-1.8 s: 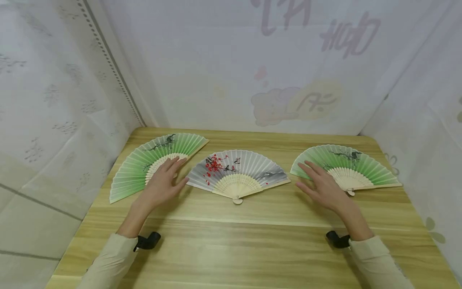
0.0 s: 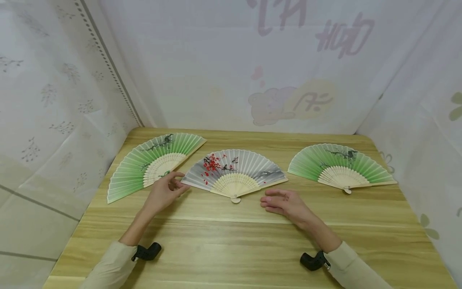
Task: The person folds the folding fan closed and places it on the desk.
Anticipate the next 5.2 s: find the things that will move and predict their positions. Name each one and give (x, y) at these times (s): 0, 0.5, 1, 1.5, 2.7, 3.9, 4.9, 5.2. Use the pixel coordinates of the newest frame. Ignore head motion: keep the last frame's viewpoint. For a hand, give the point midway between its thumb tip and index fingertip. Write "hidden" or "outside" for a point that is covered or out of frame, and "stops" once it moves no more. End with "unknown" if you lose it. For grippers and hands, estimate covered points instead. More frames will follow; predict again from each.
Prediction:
right hand: (261, 198) (259, 196) (257, 196) (253, 196) (247, 195) (242, 194) (243, 191) (244, 190)

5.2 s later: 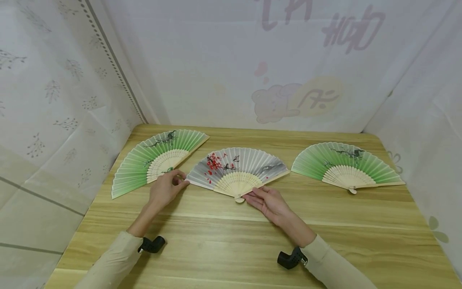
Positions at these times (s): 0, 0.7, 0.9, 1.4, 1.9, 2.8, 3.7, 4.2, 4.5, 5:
white and grey folding fan with red blossoms: (239, 171) (242, 166) (243, 165) (246, 162) (248, 163) (252, 159) (260, 144) (262, 139) (261, 141) (260, 142)
left hand: (180, 182) (182, 182) (182, 180) (185, 177) (187, 175) (190, 169) (197, 151) (198, 147) (198, 145) (200, 142)
right hand: (247, 189) (250, 185) (251, 185) (255, 182) (257, 185) (263, 182) (276, 167) (277, 162) stops

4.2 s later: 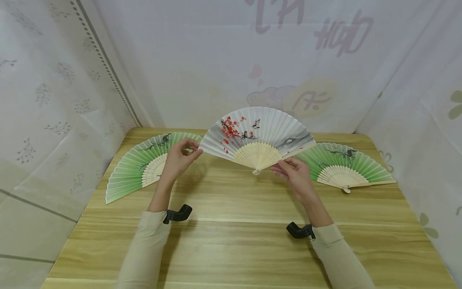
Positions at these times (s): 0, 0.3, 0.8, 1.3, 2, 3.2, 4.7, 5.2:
white and grey folding fan with red blossoms: (257, 140) (256, 142) (256, 144) (257, 146) (257, 148) (257, 152) (253, 158) (253, 161)
left hand: (194, 149) (194, 147) (196, 144) (200, 141) (203, 139) (211, 135) (217, 137) (220, 136)
right hand: (273, 163) (270, 163) (270, 163) (269, 163) (268, 164) (264, 165) (258, 170) (257, 171)

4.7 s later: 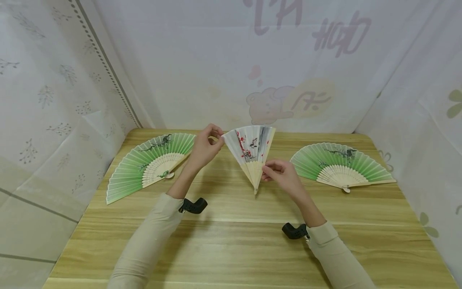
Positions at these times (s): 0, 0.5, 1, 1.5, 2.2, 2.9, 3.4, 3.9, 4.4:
white and grey folding fan with red blossoms: (252, 158) (252, 161) (252, 163) (252, 164) (251, 165) (250, 168) stops
left hand: (217, 137) (219, 137) (223, 137) (225, 138) (228, 137) (229, 138) (227, 139) (230, 140) (234, 142)
right hand: (257, 170) (256, 170) (256, 172) (253, 174) (252, 175) (251, 177) (250, 178) stops

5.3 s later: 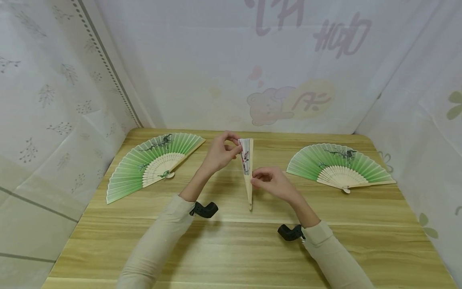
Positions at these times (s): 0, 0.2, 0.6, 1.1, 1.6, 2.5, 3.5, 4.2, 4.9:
left hand: (235, 144) (235, 143) (237, 144) (237, 145) (239, 147) (239, 148) (242, 157) (241, 175) (243, 173)

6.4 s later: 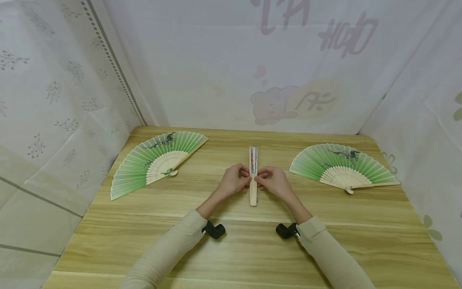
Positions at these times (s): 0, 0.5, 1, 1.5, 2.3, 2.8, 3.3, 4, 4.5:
left hand: (245, 176) (244, 178) (243, 178) (240, 177) (212, 172) (190, 170) (179, 173) (143, 182) (121, 192)
right hand: (250, 178) (250, 179) (250, 179) (249, 175) (232, 172) (223, 169) (219, 169) (206, 166) (200, 169)

